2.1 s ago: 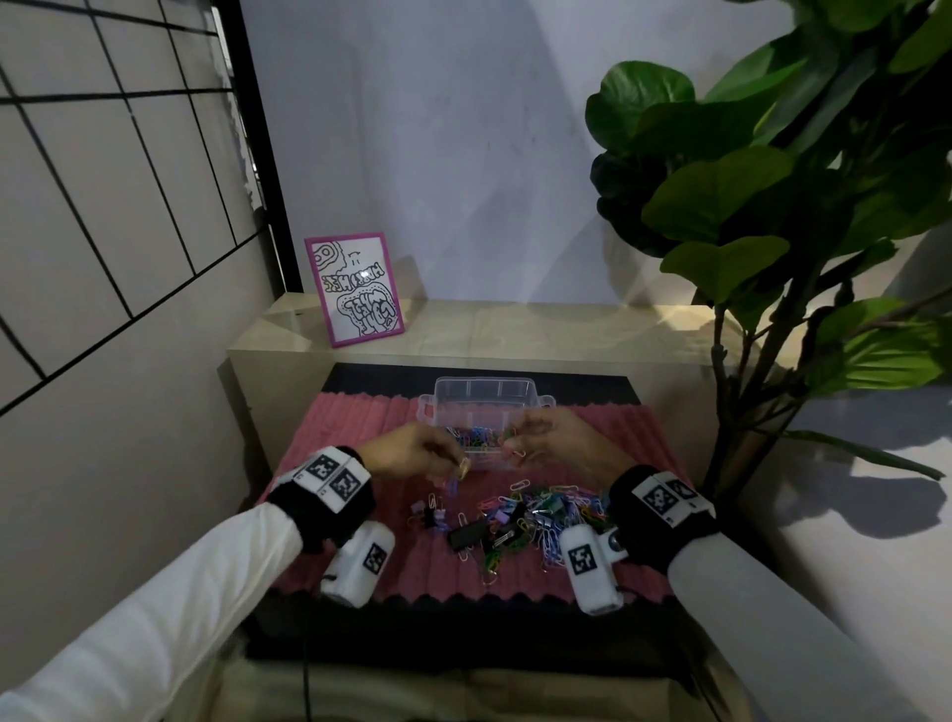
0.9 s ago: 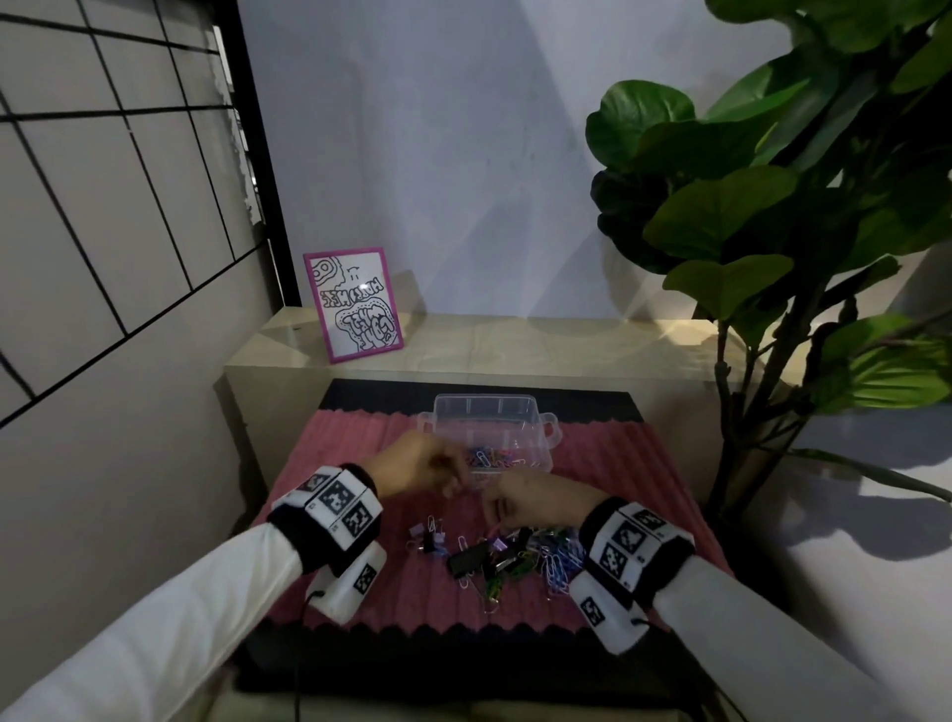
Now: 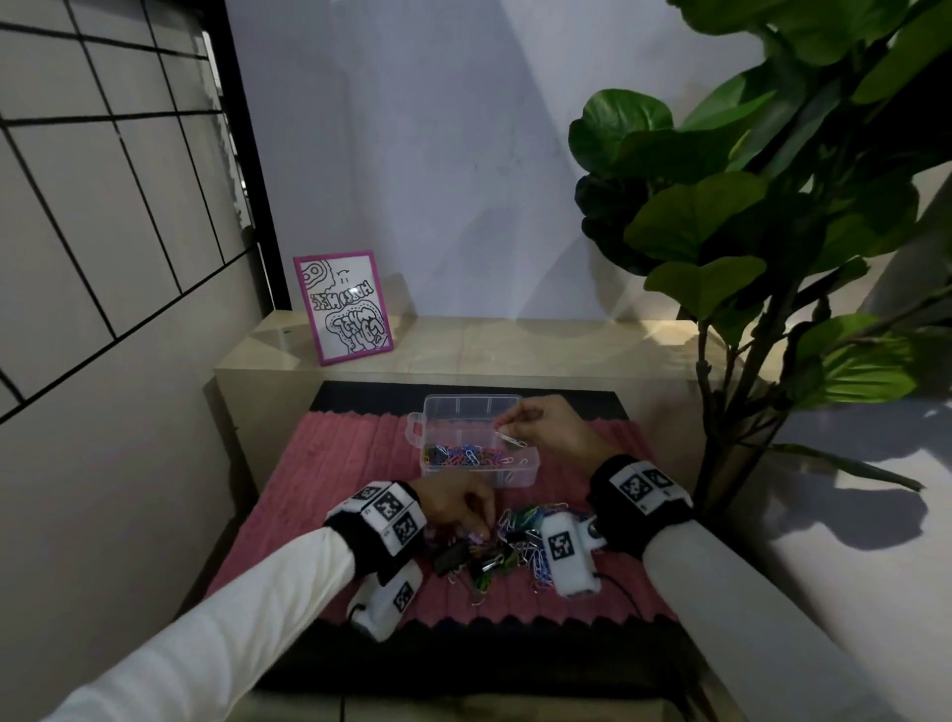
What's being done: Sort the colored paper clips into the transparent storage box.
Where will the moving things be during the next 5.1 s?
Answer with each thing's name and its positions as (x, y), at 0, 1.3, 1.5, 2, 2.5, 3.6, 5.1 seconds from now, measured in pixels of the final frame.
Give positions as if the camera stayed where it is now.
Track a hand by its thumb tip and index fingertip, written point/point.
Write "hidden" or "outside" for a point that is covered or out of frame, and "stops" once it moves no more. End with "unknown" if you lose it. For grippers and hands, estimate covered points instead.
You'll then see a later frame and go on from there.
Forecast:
yellow paper clip: hidden hidden (519, 489) (507, 430) hidden hidden hidden
left hand: (489, 535)/(491, 528) (443, 441)/(458, 437) (489, 539)/(494, 525) (476, 556)/(485, 519) (430, 523)/(445, 511) (409, 517)/(429, 506) (427, 538)/(435, 538)
right hand: (502, 434)/(499, 427) (516, 520)/(511, 517) (522, 495)/(519, 490) (490, 428)/(493, 423) (507, 479)/(499, 485) (486, 505)/(474, 493) (456, 572)/(453, 550)

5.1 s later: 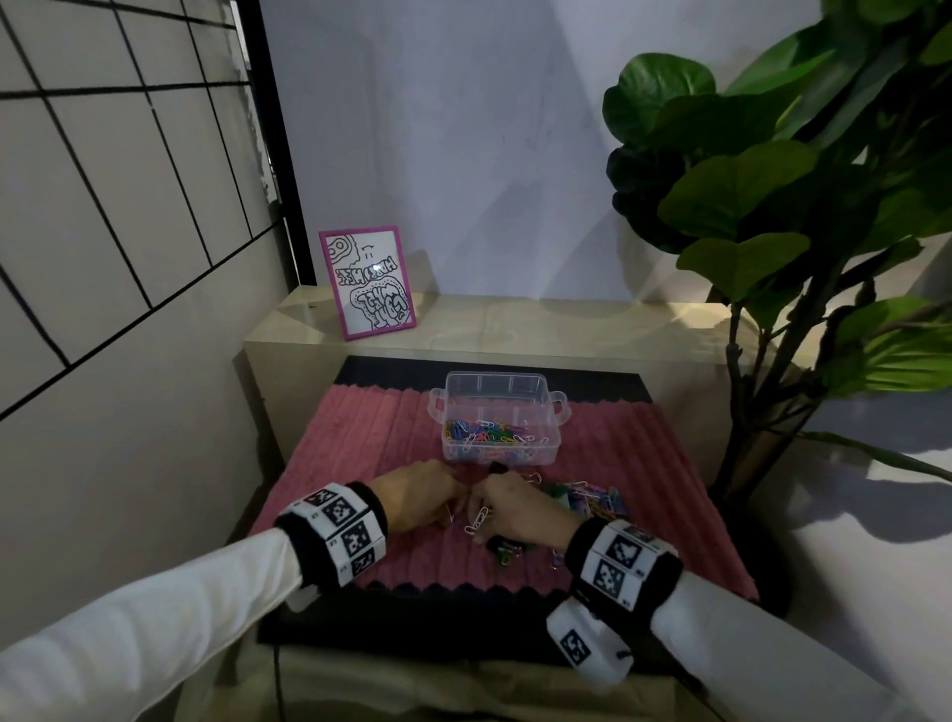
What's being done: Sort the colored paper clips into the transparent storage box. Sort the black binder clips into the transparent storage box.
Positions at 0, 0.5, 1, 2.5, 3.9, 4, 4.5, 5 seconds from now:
white paper clip: (478, 520) (520, 399) hidden hidden hidden hidden hidden hidden
pale pink paper clip: hidden (472, 499) (450, 399) hidden hidden hidden hidden hidden
left hand: (448, 510)/(455, 510) (459, 501)/(467, 493) (444, 395)/(455, 390) (447, 478)/(441, 478) (521, 544)/(543, 495) (522, 527)/(536, 494) (499, 547)/(526, 539) (530, 502)/(531, 500)
right hand: (476, 543)/(473, 523) (518, 404)/(512, 407) (519, 473)/(507, 468) (505, 448)/(502, 444) (565, 548)/(537, 507) (560, 546)/(535, 510) (560, 530)/(549, 528) (605, 518)/(599, 515)

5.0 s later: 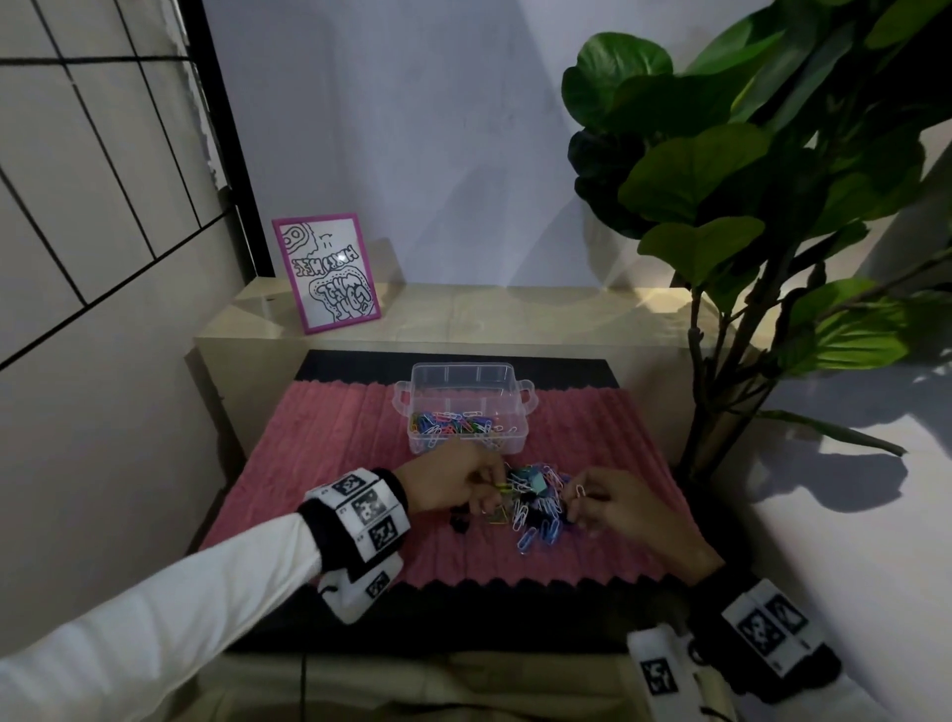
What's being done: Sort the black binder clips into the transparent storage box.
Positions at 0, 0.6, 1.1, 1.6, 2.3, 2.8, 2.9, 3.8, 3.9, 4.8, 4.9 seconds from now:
green paper clip: (501, 487) (470, 433) hidden hidden hidden hidden hidden hidden hidden hidden hidden
blue paper clip: hidden (563, 498) (533, 449) (493, 401) hidden hidden hidden hidden hidden hidden hidden
pale yellow paper clip: hidden hidden hidden hidden (478, 472) (483, 439) (483, 436) hidden hidden hidden hidden
light blue paper clip: hidden hidden hidden hidden hidden hidden hidden (535, 450) (524, 427) hidden hidden
left hand: (498, 493)/(499, 491) (459, 436)/(468, 430) (448, 432)/(464, 429) (496, 522)/(493, 488) (471, 486)/(488, 456) (471, 448)/(474, 439) (468, 448)/(475, 438) (475, 462)/(484, 456) (451, 418)/(457, 410) (471, 485)/(494, 485) (475, 482)/(498, 483)
right hand: (573, 505)/(566, 503) (565, 510)/(563, 492) (541, 447)/(538, 440) (505, 399)/(490, 394) (535, 528)/(517, 522) (527, 527)/(520, 529) (534, 531)/(518, 531) (539, 444)/(524, 442) (535, 419)/(522, 423) (556, 479)/(548, 473) (553, 500)/(549, 479)

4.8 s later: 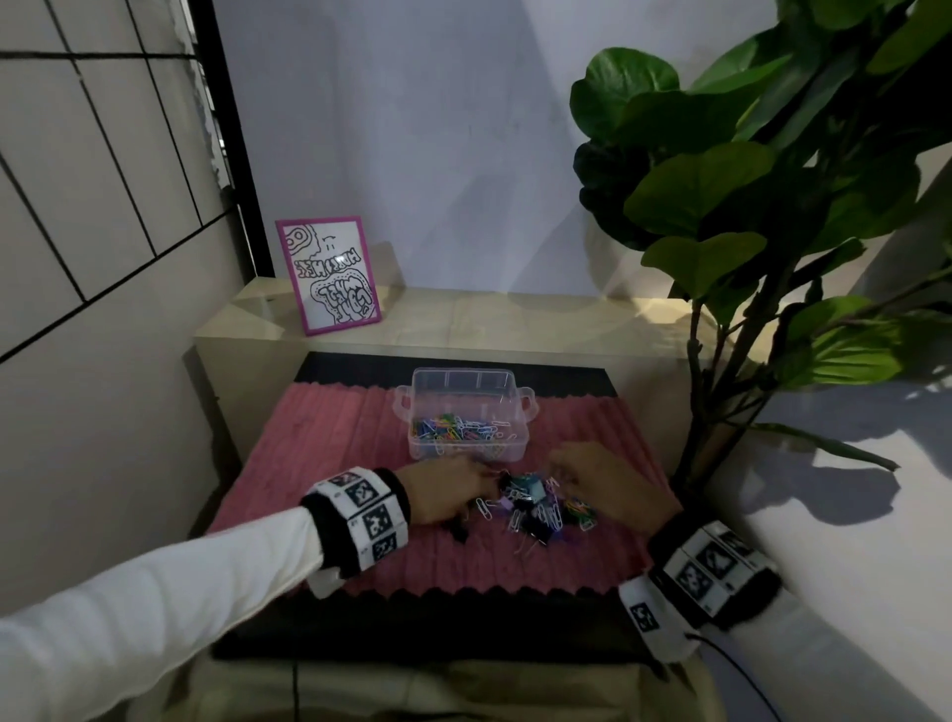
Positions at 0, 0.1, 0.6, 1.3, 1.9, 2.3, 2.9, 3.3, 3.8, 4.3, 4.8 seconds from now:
white paper clip: hidden hidden (475, 474) (460, 431) hidden hidden hidden hidden hidden hidden hidden
yellow paper clip: hidden hidden hidden (473, 517) (473, 517) (473, 517) (473, 517) (465, 486) (455, 451) (447, 417) hidden
left hand: (471, 492)/(493, 492) (475, 489)/(497, 490) (473, 477)/(475, 473) (456, 446)/(462, 443) (455, 417)/(460, 413) (443, 417)/(462, 415) (480, 481)/(491, 483) (477, 524)/(493, 495) (472, 494)/(478, 486) (435, 409)/(444, 404) (453, 427)/(465, 429)
right hand: (556, 487)/(548, 481) (552, 509)/(548, 487) (546, 499)/(548, 487) (548, 465)/(551, 460) (562, 451)/(550, 461) (553, 479)/(551, 471) (522, 424)/(522, 415) (522, 410)/(504, 406) (566, 505)/(565, 491) (560, 471)/(558, 461) (566, 463)/(558, 448)

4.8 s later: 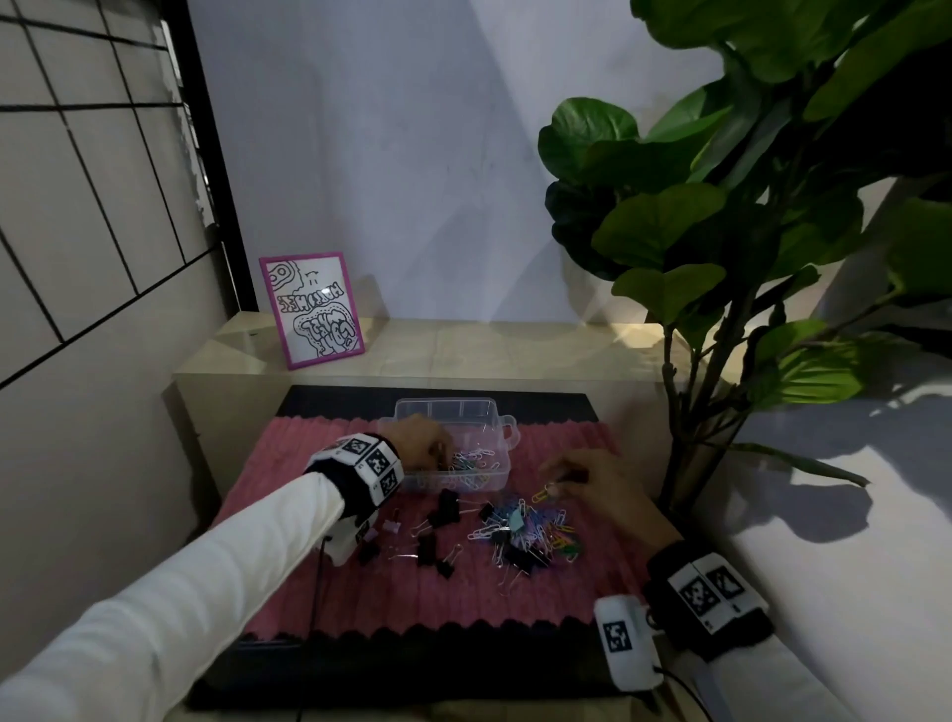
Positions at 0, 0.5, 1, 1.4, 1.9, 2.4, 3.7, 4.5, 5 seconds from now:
orange paper clip: (543, 493) (547, 478) (478, 436) hidden hidden hidden hidden hidden hidden
blue and white paper clips: hidden hidden hidden hidden hidden hidden (536, 495) (529, 494) (495, 435)
left hand: (435, 458)/(447, 459) (438, 466)/(454, 470) (434, 467)/(442, 460) (461, 494)/(474, 493) (479, 519)/(481, 512) (441, 485)/(451, 493) (490, 512)/(495, 502) (487, 511)/(491, 504) (421, 436)/(446, 422)
right hand: (547, 491)/(539, 476) (544, 484)/(545, 473) (487, 430)/(479, 431) (556, 483)/(547, 478) (536, 510)/(537, 508) (528, 488)/(527, 484) (526, 495)/(527, 487) (526, 478)/(523, 479) (495, 429)/(482, 430)

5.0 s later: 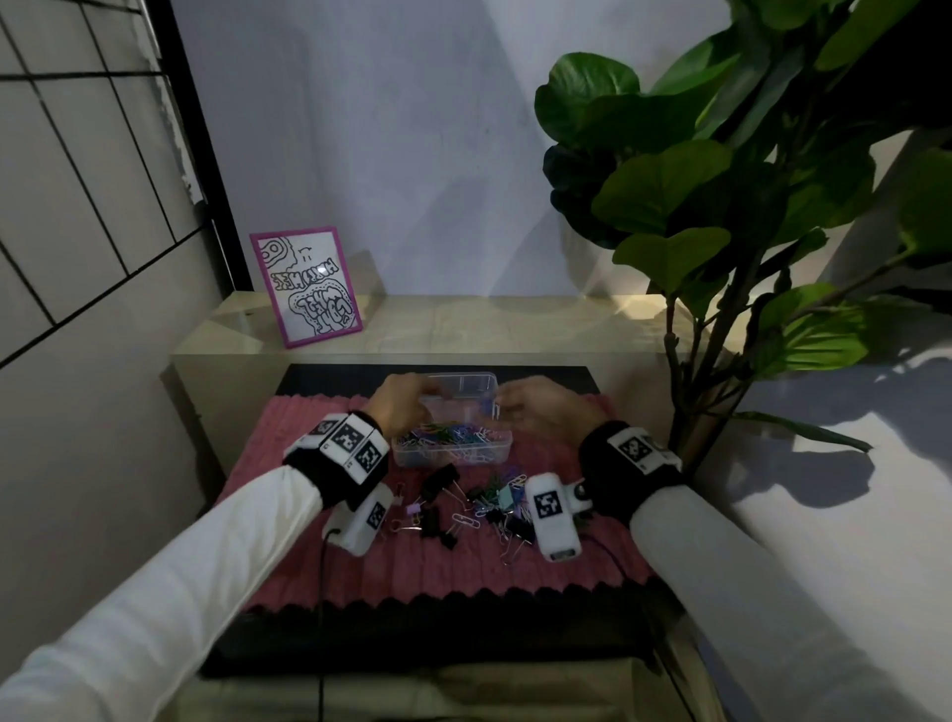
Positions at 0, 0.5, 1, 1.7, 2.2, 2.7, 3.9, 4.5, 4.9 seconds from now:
pink and white paper clips: hidden hidden (535, 459) (496, 404) hidden hidden hidden hidden hidden
orange paper clip: hidden hidden hidden hidden hidden hidden (516, 418) (494, 398) hidden
left hand: (421, 411)/(446, 396) (498, 490)/(507, 479) (506, 471)/(503, 470) (442, 410)/(439, 421) (416, 415)/(431, 413) (502, 447)/(516, 443) (435, 409)/(443, 396) (414, 391)/(434, 389) (511, 480)/(522, 473)
right hand: (496, 402)/(482, 403) (541, 478)/(530, 469) (537, 468)/(536, 458) (501, 413)/(504, 413) (505, 399)/(485, 402) (556, 506)/(551, 482) (520, 411)/(516, 409) (494, 396)/(488, 403) (569, 506)/(567, 486)

